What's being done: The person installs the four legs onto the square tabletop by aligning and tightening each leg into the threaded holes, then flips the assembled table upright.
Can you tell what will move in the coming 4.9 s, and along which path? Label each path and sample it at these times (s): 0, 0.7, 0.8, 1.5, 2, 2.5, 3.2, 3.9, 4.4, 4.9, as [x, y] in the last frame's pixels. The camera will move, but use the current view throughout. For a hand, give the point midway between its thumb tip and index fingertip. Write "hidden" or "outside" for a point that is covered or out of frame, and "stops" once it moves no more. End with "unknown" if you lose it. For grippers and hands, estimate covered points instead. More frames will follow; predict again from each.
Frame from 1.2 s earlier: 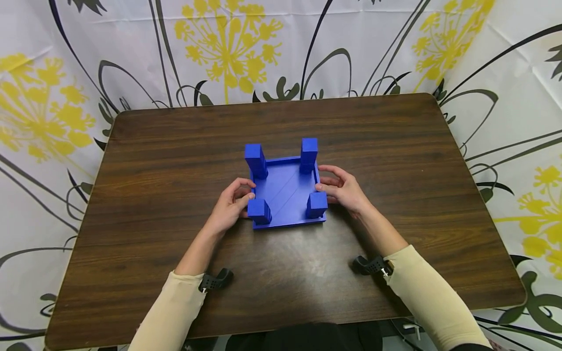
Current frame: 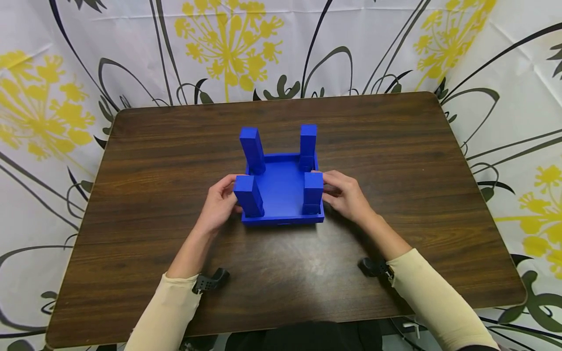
small blue square table with four legs: [282, 183] [280, 180] [281, 179] [283, 177] [283, 170] [283, 172] [283, 177] stops
right hand: [304, 185] [308, 182] [310, 181] [313, 174] [307, 181] [309, 172] stops

